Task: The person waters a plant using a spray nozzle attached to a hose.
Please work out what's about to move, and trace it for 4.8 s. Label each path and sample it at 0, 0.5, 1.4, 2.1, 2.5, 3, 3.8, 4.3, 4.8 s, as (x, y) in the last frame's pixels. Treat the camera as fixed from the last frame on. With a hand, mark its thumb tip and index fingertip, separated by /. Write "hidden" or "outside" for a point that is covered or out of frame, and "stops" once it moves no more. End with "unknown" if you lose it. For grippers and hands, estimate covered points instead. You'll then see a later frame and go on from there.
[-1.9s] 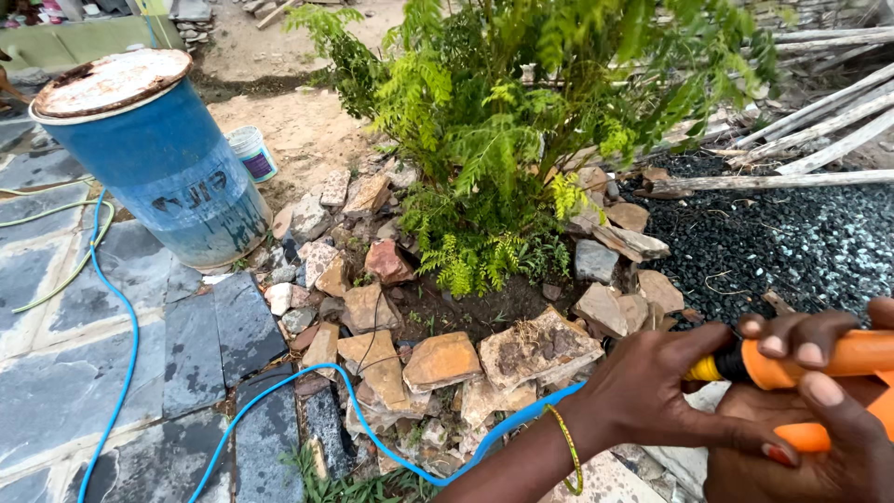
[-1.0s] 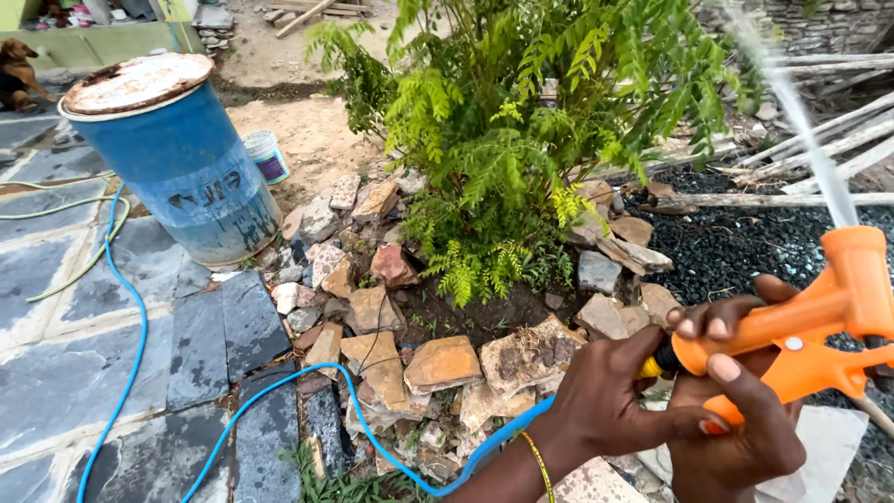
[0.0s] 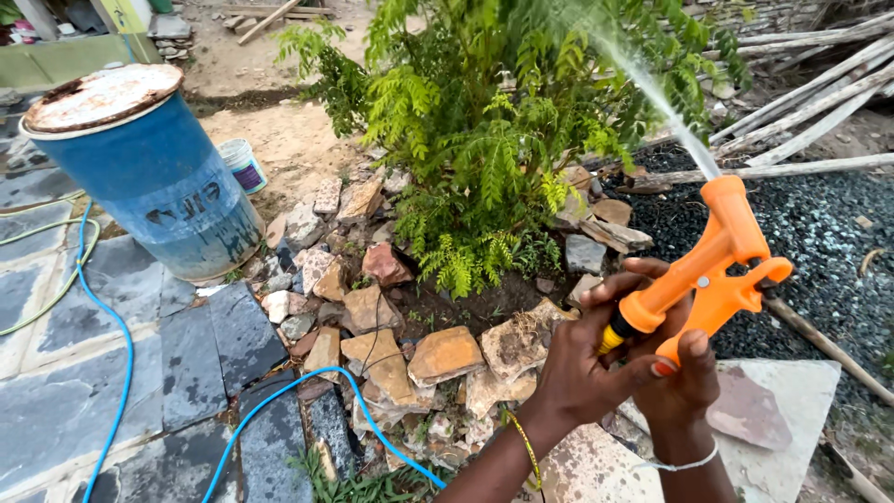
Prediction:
orange spray nozzle: (710, 263) (728, 248) (826, 214) (858, 143) outside (832, 219) outside outside (867, 190)
blue garden hose: (332, 369) (373, 386) (454, 404) (491, 351) (522, 324) (518, 307) (657, 256) (634, 267) (593, 279)
left hand: (665, 366)/(642, 299) (693, 361)/(651, 321) (809, 328)/(747, 287) (815, 245)/(757, 214) (877, 259)/(806, 237) (828, 282)/(778, 277) outside/(865, 201) outside/(865, 222) (866, 242)/(816, 235)
right hand: (701, 337)/(633, 266) (726, 314)/(640, 275) (850, 262)/(735, 246) (887, 193)/(766, 179) outside/(803, 194) (846, 241)/(777, 238) outside/(861, 186) outside/(887, 184) (845, 205)/(832, 192)

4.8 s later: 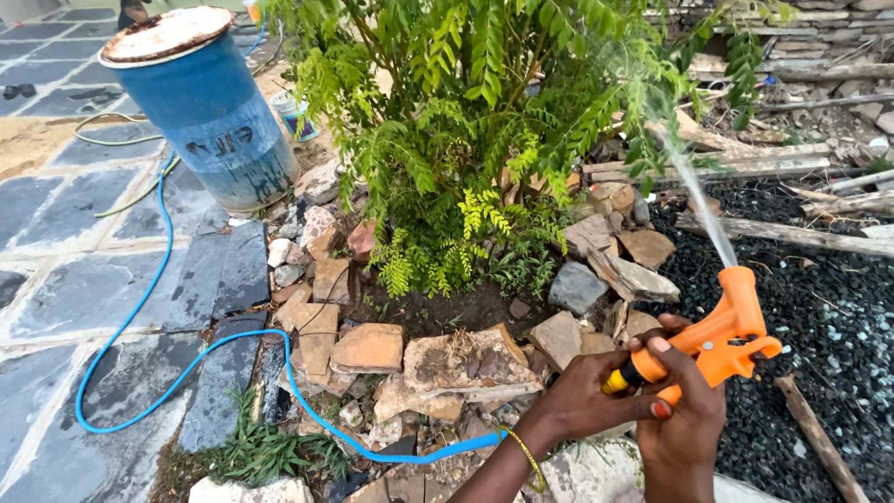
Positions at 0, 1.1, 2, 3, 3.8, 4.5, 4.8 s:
orange spray nozzle: (715, 335) (777, 323) (765, 352) (705, 350) (601, 406) (689, 444) (661, 428)
blue garden hose: (279, 333) (292, 324) (288, 327) (253, 344) (224, 360) (160, 409) (157, 414)
left hand: (663, 410)/(651, 371) (694, 402)/(664, 360) (696, 430)/(658, 374) (660, 426)/(629, 387) (560, 474)/(552, 449) outside/(575, 412) outside/(559, 396)
right hand: (663, 347)/(669, 322) (713, 333)/(732, 297) (708, 362)/(726, 328) (658, 356)/(678, 321) (561, 411)/(577, 385) outside/(651, 388) outside/(629, 365)

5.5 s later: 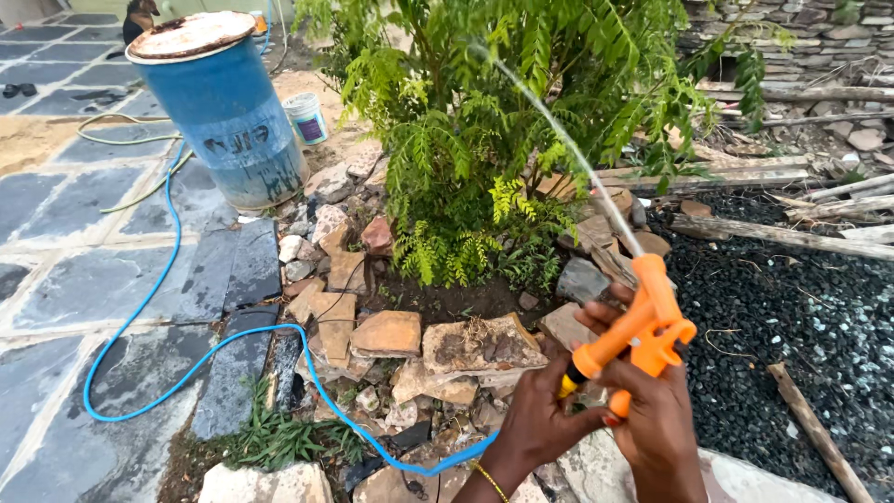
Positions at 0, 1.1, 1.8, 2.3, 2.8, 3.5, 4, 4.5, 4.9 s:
orange spray nozzle: (638, 324) (597, 328) (604, 328) (533, 217) (593, 178) (727, 207) (657, 184) (638, 202) (614, 237)
blue garden hose: (295, 327) (303, 314) (308, 309) (303, 309) (300, 315) (300, 324) stops
left hand: (620, 416)/(590, 367) (588, 408)/(567, 381) (583, 402)/(574, 375) (521, 282)/(527, 282) (569, 267)/(574, 249) (674, 299)/(655, 274) (621, 297)/(606, 250) (605, 310)/(597, 273) (594, 326)/(588, 291)
right hand: (603, 374)/(622, 293) (566, 360)/(580, 305) (575, 351)/(588, 297) (544, 258)/(499, 230) (611, 262)/(542, 206) (735, 272)/(652, 232) (664, 255)/(594, 206) (606, 252)/(581, 208) (599, 267)/(568, 245)

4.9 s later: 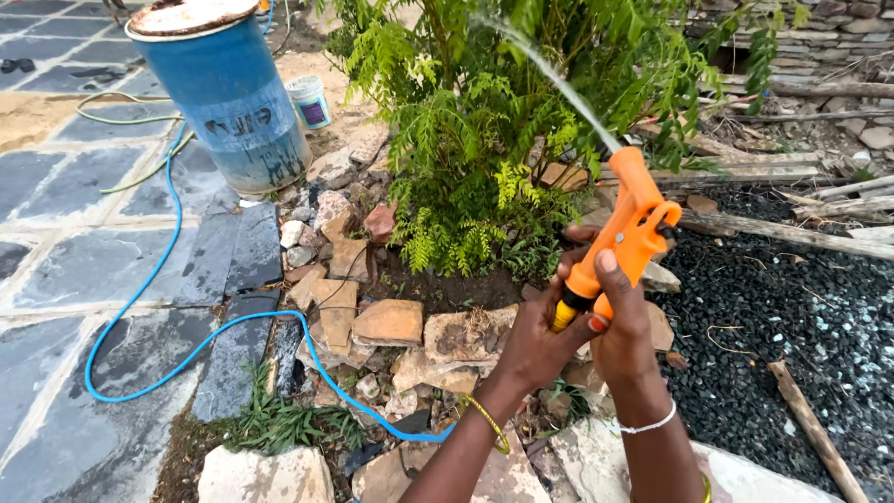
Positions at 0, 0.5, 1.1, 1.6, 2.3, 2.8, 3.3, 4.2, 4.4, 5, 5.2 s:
orange spray nozzle: (626, 226) (601, 280) (601, 307) (629, 316) (796, 299) (712, 307) (666, 333) outside outside (773, 357) (717, 364)
blue garden hose: (296, 313) (296, 309) (299, 306) (301, 304) (309, 306) (318, 303) (314, 302) (329, 306) stops
left hand: (602, 317)/(595, 282) (584, 360)/(579, 345) (585, 375)/(581, 381) (598, 392)/(585, 370) (662, 363)/(644, 340) (627, 364)/(611, 362) (605, 389)/(596, 384) (823, 434)/(758, 347) (824, 454)/(755, 365) (724, 440)/(689, 402) (690, 433)/(674, 409)
right hand: (610, 257)/(577, 234) (587, 301)/(559, 284) (589, 319)/(566, 313) (610, 339)/(588, 317) (793, 368)/(717, 275) (679, 318)/(664, 299) (640, 340)/(630, 326) outside/(865, 326) outside/(873, 331) (746, 362)/(728, 345) (695, 363)/(684, 352)

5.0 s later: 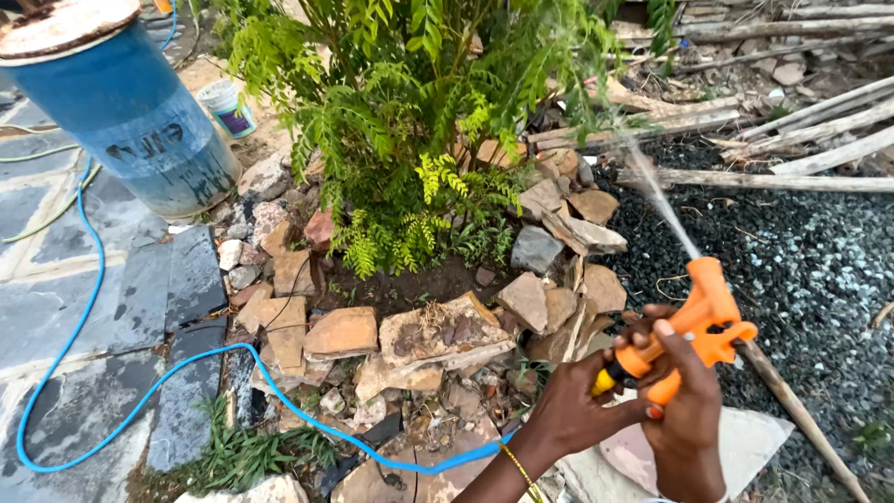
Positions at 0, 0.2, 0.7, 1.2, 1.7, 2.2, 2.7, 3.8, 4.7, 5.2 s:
orange spray nozzle: (693, 321) (647, 333) (652, 336) (785, 334) (811, 356) (759, 336) (647, 245) (463, 104) (584, 242) (542, 262)
blue garden hose: (246, 345) (249, 340) (251, 334) (249, 331) (242, 328) (223, 332) (205, 340) (157, 360) (204, 351) (211, 342)
left hand: (656, 412)/(625, 375) (628, 406)/(614, 382) (626, 408)/(610, 381) (697, 427)/(668, 363) (717, 444)/(676, 360) (661, 438)/(610, 355) (609, 375)/(566, 292) (438, 245)/(444, 182) (561, 341)/(528, 314) (521, 337)/(513, 318)
right hand: (668, 331)/(651, 316) (627, 335)/(617, 325) (629, 337)/(622, 325) (743, 343)/(731, 323) (781, 356)/(776, 331) (704, 353)/(704, 314) (596, 286)/(588, 242) (406, 133)/(411, 110) (543, 257)/(548, 231) (495, 295)/(507, 248)

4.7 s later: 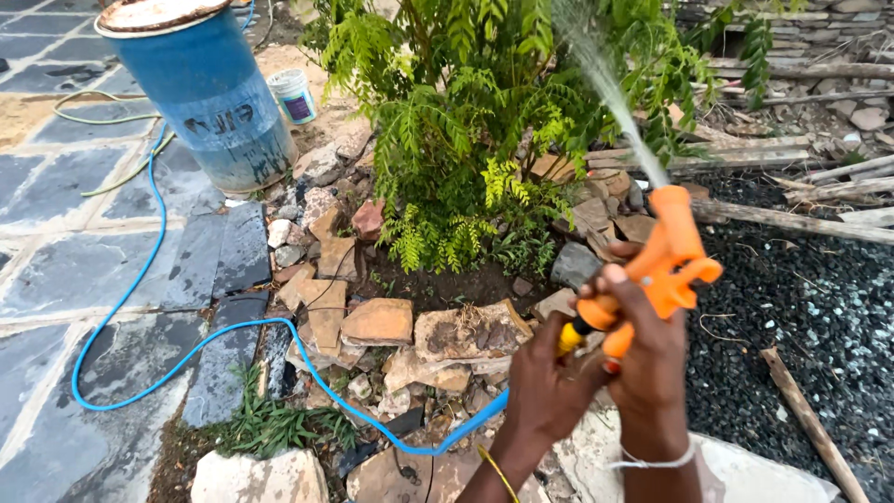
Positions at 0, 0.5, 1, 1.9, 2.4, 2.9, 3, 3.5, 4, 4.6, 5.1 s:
orange spray nozzle: (657, 265) (608, 280) (687, 305) (550, 297) (654, 307) (533, 324) (533, 324) (599, 328) (504, 336) (589, 326) (508, 335)
blue garden hose: (284, 321) (286, 314) (289, 315) (287, 310) (296, 307) (294, 307) (296, 305) (302, 302) (304, 299) (307, 299) (299, 302)
left hand: (623, 359)/(585, 329) (578, 351)/(567, 331) (644, 386)/(608, 371) (524, 368)/(530, 365) (612, 371)/(597, 358) (508, 390)/(512, 373) (511, 389)/(513, 374) (569, 392)/(561, 390) (485, 403)/(497, 400) (564, 378)/(558, 380) (494, 395)/(497, 419)
right hand: (615, 275)/(620, 250) (561, 306)/(573, 262) (654, 318)/(650, 288) (517, 327)/(516, 291) (613, 320)/(606, 306) (496, 347)/(495, 334) (498, 345)/(499, 332) (563, 341)/(560, 335) (473, 357)/(474, 349) (561, 336)/(557, 335) (484, 350)/(483, 351)

